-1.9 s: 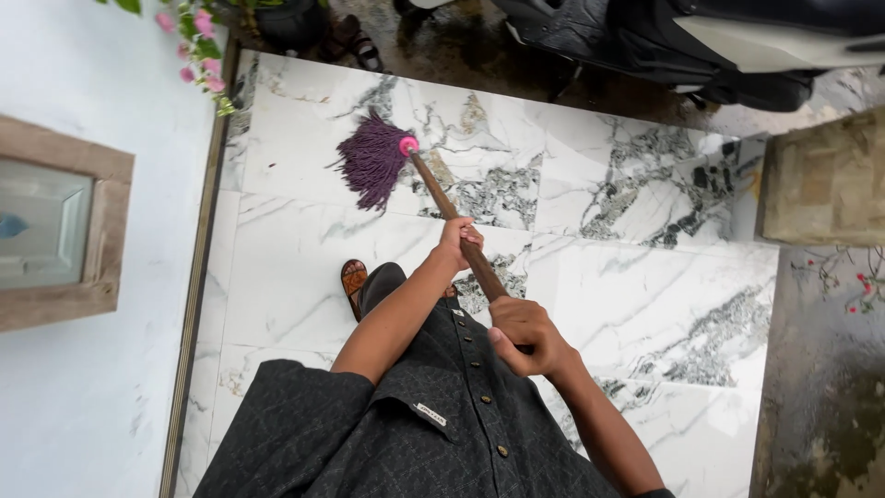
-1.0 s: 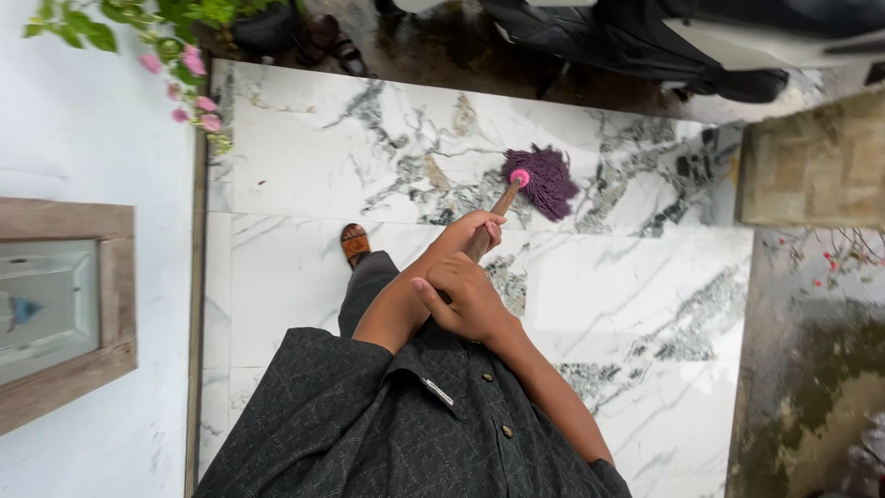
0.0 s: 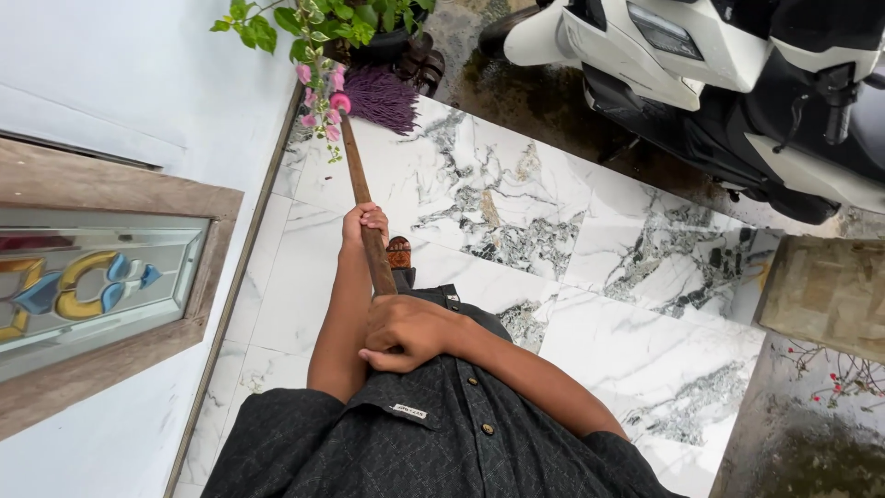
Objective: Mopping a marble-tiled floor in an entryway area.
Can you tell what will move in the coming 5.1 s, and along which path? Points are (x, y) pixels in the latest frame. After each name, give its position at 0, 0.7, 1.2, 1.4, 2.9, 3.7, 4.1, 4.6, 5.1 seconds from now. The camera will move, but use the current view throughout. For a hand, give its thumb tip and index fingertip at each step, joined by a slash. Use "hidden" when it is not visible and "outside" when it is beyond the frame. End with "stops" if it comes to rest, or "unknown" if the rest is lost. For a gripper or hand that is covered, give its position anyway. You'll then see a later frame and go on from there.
purple string mop with wooden handle: (357, 169) (526, 248) (645, 322) (667, 355) (709, 288) (730, 314) (731, 414) outside (750, 446)
left hand: (377, 201)/(369, 211) (517, 257)/(504, 267) (599, 342)/(587, 340) (600, 379)/(594, 372) (626, 290)/(619, 279) (656, 321)/(644, 314) (637, 414)/(635, 403) (590, 496)/(598, 485) (650, 422)/(651, 412)
right hand: (364, 355)/(391, 355) (597, 413)/(625, 426) (663, 483)/outside (667, 496)/outside (698, 286)/(687, 312) (741, 424)/(733, 450) outside outside (830, 397)/(816, 411)

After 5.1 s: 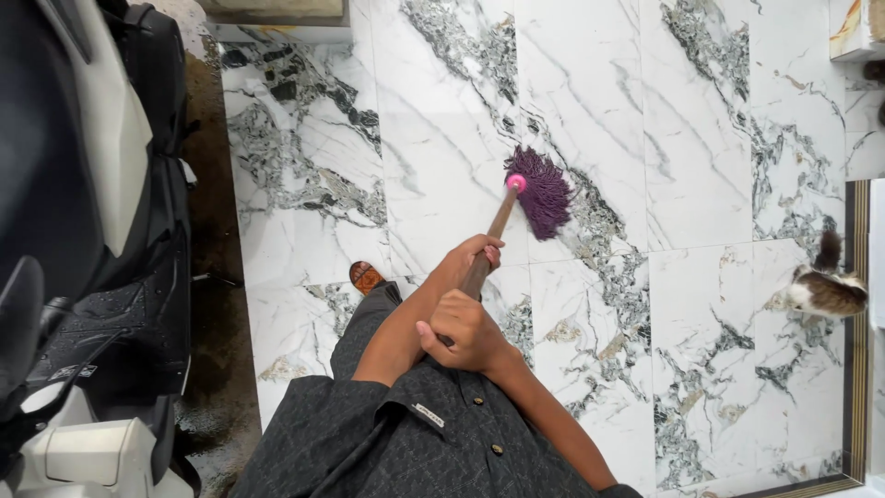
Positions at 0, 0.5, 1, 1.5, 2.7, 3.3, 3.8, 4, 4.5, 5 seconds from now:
purple string mop with wooden handle: (502, 213) (329, 160) (256, 181) (417, 121) (513, 64) (277, 34) (266, 66) (320, 65) (528, 86) (645, 150)
left hand: (505, 242)/(494, 245) (363, 198)/(352, 208) (304, 205)/(300, 221) (445, 148)/(437, 162) (496, 117)/(493, 119) (317, 103)/(307, 115) (311, 123)/(308, 136) (354, 115)/(352, 131) (523, 135)/(510, 147) (602, 217)/(593, 213)
right hand: (422, 324)/(445, 336) (301, 342)/(322, 335) (339, 308)/(359, 296) (558, 200)/(578, 207) (433, 136)/(451, 146) (239, 153)/(266, 154) (346, 173)/(377, 161) (434, 149)/(462, 148) (644, 186)/(664, 201) (674, 230)/(675, 255)

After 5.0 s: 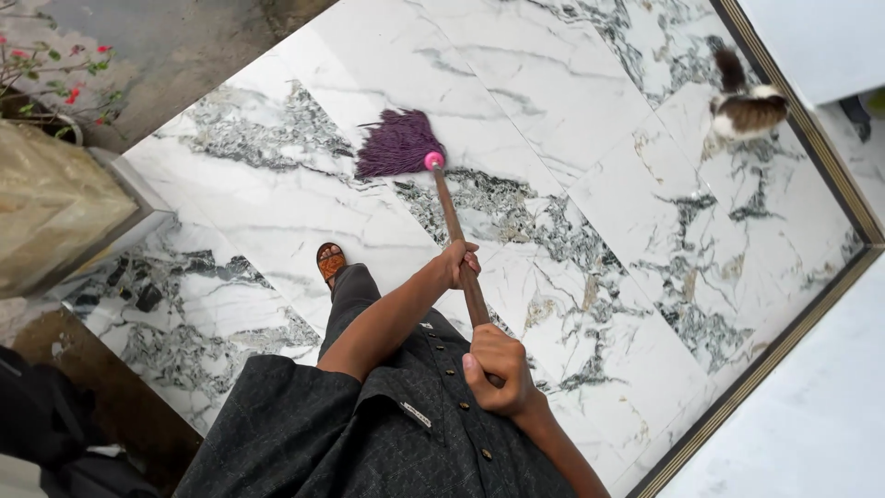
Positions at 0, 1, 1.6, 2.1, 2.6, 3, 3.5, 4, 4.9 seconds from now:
purple string mop with wooden handle: (448, 209) (189, 133) (127, 200) (244, 198) (437, 210) (490, 260) (386, 150) (208, 39) (327, 238)
left hand: (478, 245)/(465, 252) (236, 183)/(244, 176) (222, 215)/(220, 234) (321, 203)/(314, 222) (471, 251)/(459, 258) (485, 301)/(472, 299) (390, 203)/(374, 198) (259, 119)/(238, 121) (365, 283)/(352, 280)
right hand: (469, 358)/(486, 377) (104, 289)/(154, 286) (186, 336)/(222, 315) (352, 304)/(380, 304) (445, 372)/(458, 393) (392, 368)/(403, 400) (165, 183)/(199, 213) (77, 160)/(120, 178) (239, 420)/(254, 455)

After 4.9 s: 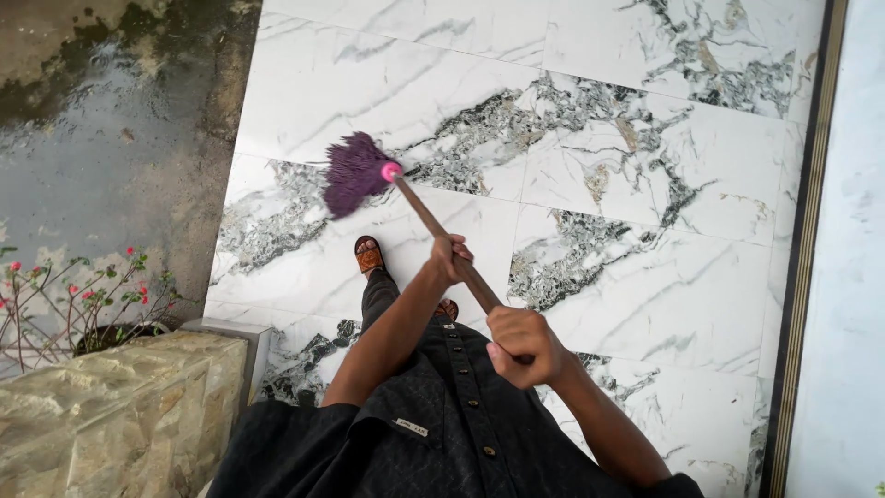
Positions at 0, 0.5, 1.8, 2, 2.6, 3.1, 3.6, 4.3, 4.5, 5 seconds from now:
purple string mop with wooden handle: (422, 210) (562, 234) (615, 73) (622, 56) (575, 20) outside outside outside (440, 29) (521, 71)
left hand: (462, 239)/(453, 244) (559, 275)/(559, 274) (582, 153)/(576, 146) (585, 136)/(576, 127) (545, 111)/(532, 102) (423, 47)/(409, 46) (315, 39)/(302, 45) (420, 87)/(410, 88) (480, 116)/(467, 115) (528, 156)/(518, 152)
right hand: (493, 348)/(523, 361) (542, 337)/(562, 368) (529, 51)/(540, 74) (534, 30)/(547, 52) (466, 29)/(482, 45) (304, 6)/(331, 22) (246, 27)/(277, 32) (407, 64)/(433, 79) (477, 102)/(497, 121) (464, 132)/(487, 142)

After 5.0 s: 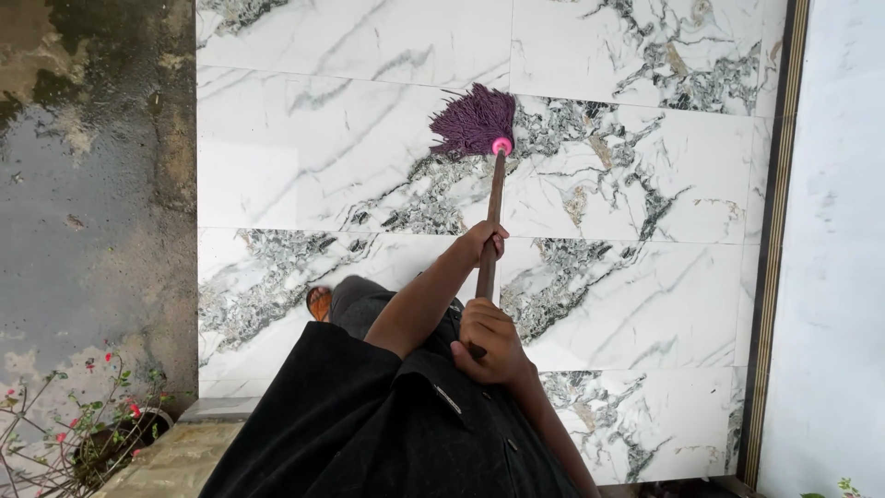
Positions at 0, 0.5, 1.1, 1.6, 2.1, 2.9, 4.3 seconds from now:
purple string mop with wooden handle: (496, 190) (347, 200) (175, 263) (249, 336) (386, 412) (269, 330) (389, 206)
left hand: (508, 234)/(497, 232) (390, 226)/(377, 230) (267, 258)/(258, 271) (334, 323)/(330, 332) (432, 403)/(425, 404) (324, 321)/(309, 319) (445, 235)/(436, 238)
right hand: (453, 334)/(476, 343) (266, 379)/(287, 375) (209, 449)/(234, 436) outside outside (96, 491)/(130, 495) (440, 375)/(450, 387)

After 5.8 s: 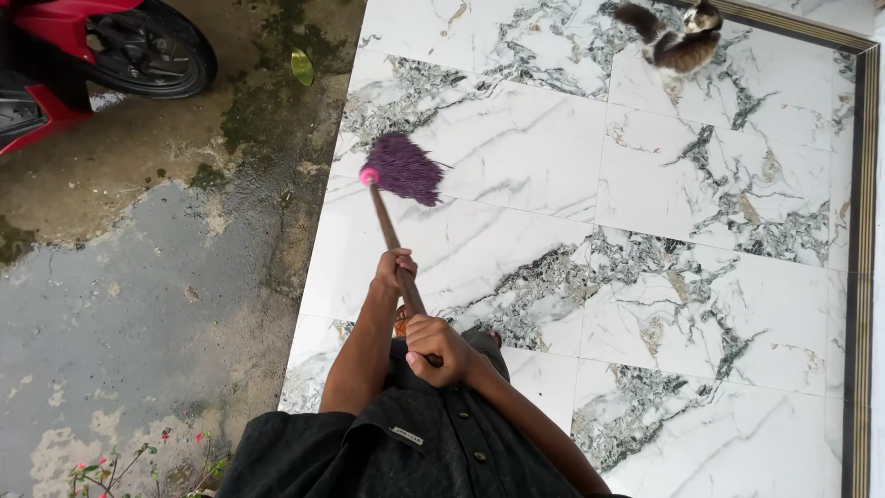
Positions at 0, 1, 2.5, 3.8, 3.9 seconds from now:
purple string mop with wooden handle: (384, 221) (604, 226) (593, 163) (504, 120) (535, 121)
left hand: (410, 247)/(397, 256) (598, 273)/(597, 274) (574, 220)/(562, 217) (531, 172)/(528, 171) (557, 176)/(551, 177)
right hand: (411, 357)/(436, 357) (728, 354)/(720, 371) (561, 247)/(569, 257) (617, 184)/(622, 203) (655, 183)/(657, 205)

